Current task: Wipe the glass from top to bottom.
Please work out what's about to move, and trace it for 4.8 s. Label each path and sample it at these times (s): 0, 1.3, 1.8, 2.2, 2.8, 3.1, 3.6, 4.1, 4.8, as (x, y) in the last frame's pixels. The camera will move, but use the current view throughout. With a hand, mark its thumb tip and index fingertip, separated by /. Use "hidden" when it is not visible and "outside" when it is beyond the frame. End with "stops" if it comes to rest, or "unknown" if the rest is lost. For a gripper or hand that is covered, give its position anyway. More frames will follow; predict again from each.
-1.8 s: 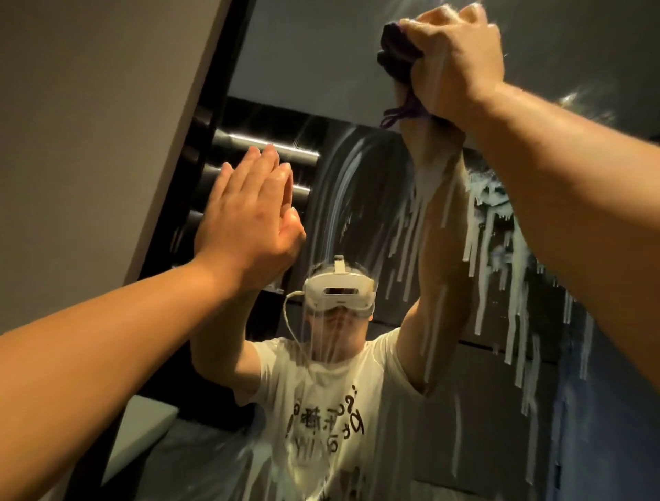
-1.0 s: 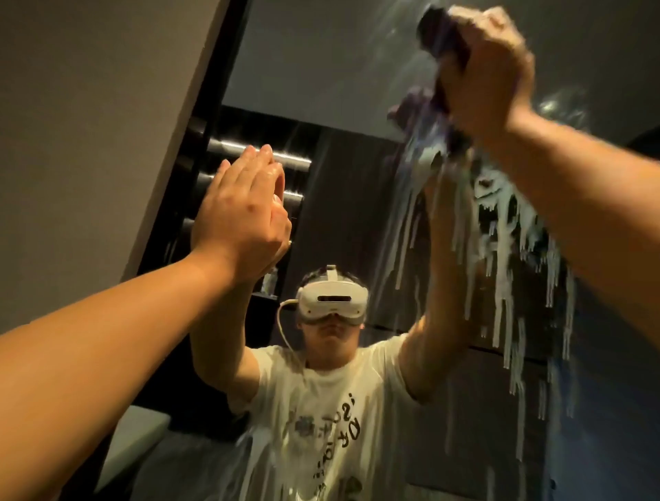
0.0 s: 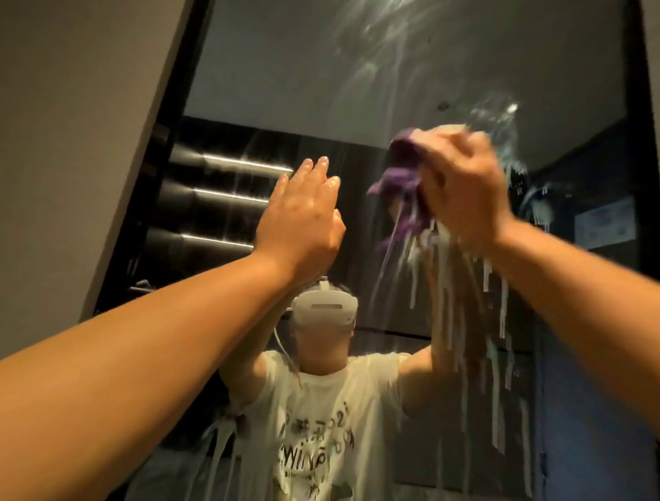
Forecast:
purple cleaning cloth: (408, 165) (385, 266) (432, 158) (387, 419) (523, 125) (437, 368) (558, 149) (488, 407) (496, 203)
left hand: (332, 213)/(332, 177) (337, 219)/(334, 182) (341, 219)/(337, 182) (350, 229)/(345, 196) (391, 242)/(384, 201) (394, 241)/(383, 201) (424, 253)/(414, 211) stops
right hand: (424, 164)/(403, 137) (402, 267)/(377, 252) (439, 173)/(437, 145) (410, 426)/(384, 406) (541, 130)/(537, 107) (454, 385)/(443, 357) (586, 160)/(574, 129) (505, 430)/(500, 400) (515, 205)/(505, 178)

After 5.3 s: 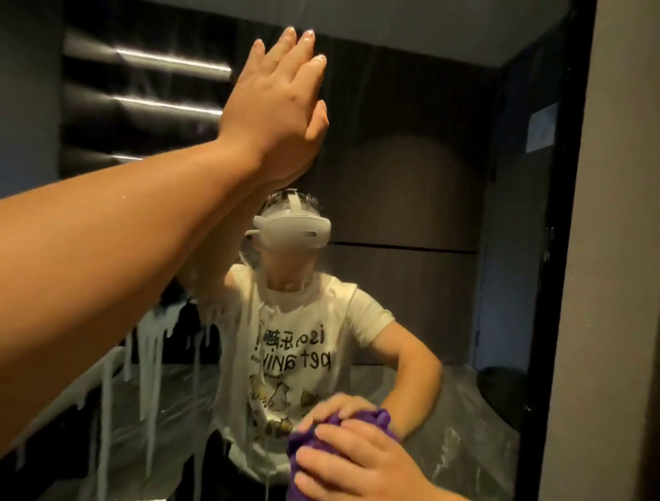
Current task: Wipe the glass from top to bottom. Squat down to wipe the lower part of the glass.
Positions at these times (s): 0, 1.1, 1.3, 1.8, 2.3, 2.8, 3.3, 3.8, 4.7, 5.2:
purple cleaning cloth: (320, 444) (87, 212) (81, 191) outside (7, 442) (78, 139) outside (241, 217) (277, 311) (270, 315)
left hand: (320, 102)/(318, 52) outside outside outside outside outside outside outside (172, 283)/(168, 227) (172, 284)/(165, 224)
right hand: (336, 467)/(311, 466) (81, 201)/(81, 164) (96, 193)/(91, 156) outside outside (77, 114)/(58, 84) outside (253, 221)/(262, 191) (279, 324)/(289, 286) (266, 337)/(274, 301)

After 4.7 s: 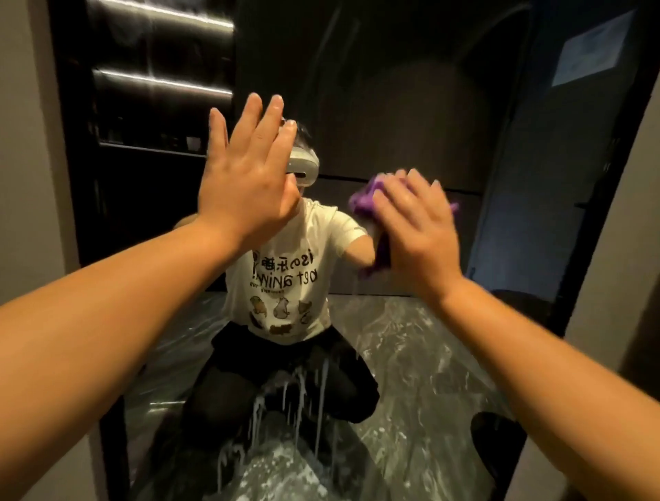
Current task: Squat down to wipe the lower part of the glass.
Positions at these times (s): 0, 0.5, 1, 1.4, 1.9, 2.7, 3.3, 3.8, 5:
purple cleaning cloth: (376, 205) (375, 206) (356, 348) outside (368, 136) (428, 291) (415, 372) (395, 384) (542, 199)
left hand: (290, 174)/(282, 121) (290, 175)/(281, 117) (291, 174)/(280, 116) (290, 177)/(278, 119) (290, 179)/(269, 115) (311, 195)/(297, 134) (385, 237)/(382, 180) stops
right hand: (379, 216)/(388, 183) (371, 224)/(378, 194) (359, 367)/(338, 354) (544, 0)/outside (384, 141)/(367, 115) (436, 295)/(424, 277) (413, 381)/(397, 368) (382, 403)/(365, 390) (559, 222)/(568, 188)

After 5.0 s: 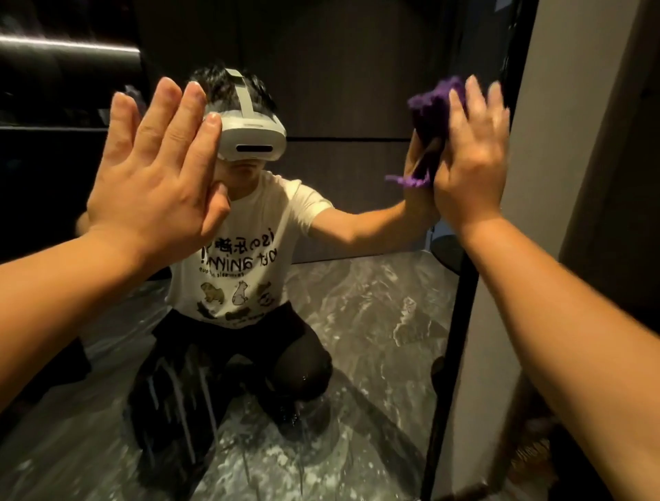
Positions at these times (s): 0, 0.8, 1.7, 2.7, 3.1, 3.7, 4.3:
purple cleaning cloth: (436, 116) (412, 171) (245, 417) (133, 457) (33, 383) outside outside
left hand: (226, 182)/(206, 104) (228, 180)/(205, 102) (203, 248)/(192, 175) outside outside outside outside
right hand: (458, 143)/(462, 97) (427, 199)/(432, 158) (235, 443)/(216, 415) (120, 472)/(130, 462) (23, 394)/(31, 382) outside outside

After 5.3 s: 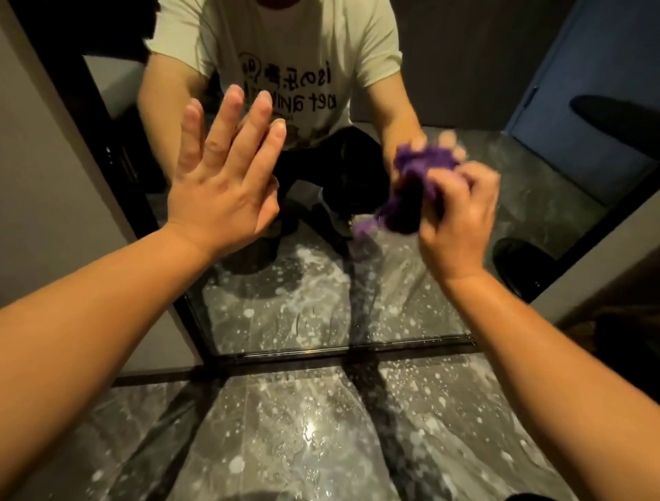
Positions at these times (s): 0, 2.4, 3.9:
purple cleaning cloth: (415, 186) (393, 309) (380, 334)
left hand: (269, 170)/(270, 110) (255, 177)/(238, 121) (213, 188)/(215, 131)
right hand: (426, 195)/(427, 175) (405, 319)/(410, 321) (377, 338)/(389, 332)

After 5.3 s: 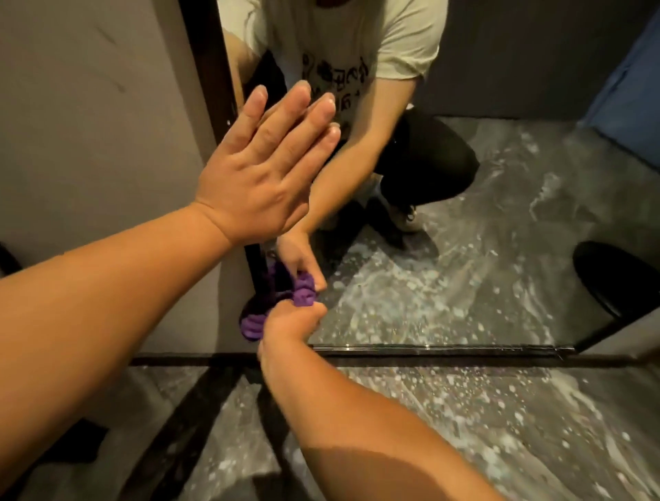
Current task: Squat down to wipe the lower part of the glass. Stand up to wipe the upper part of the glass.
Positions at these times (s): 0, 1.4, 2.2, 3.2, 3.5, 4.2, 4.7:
purple cleaning cloth: (273, 308) (433, 48) (374, 256) (387, 138) hidden hidden hidden
left hand: (307, 166)/(329, 109) (288, 115)/(293, 34) (303, 27)/outside outside outside outside unknown
right hand: (290, 301)/(301, 301) (429, 30)/(421, 29) (364, 304)/(368, 303) (359, 205)/(355, 200) unknown

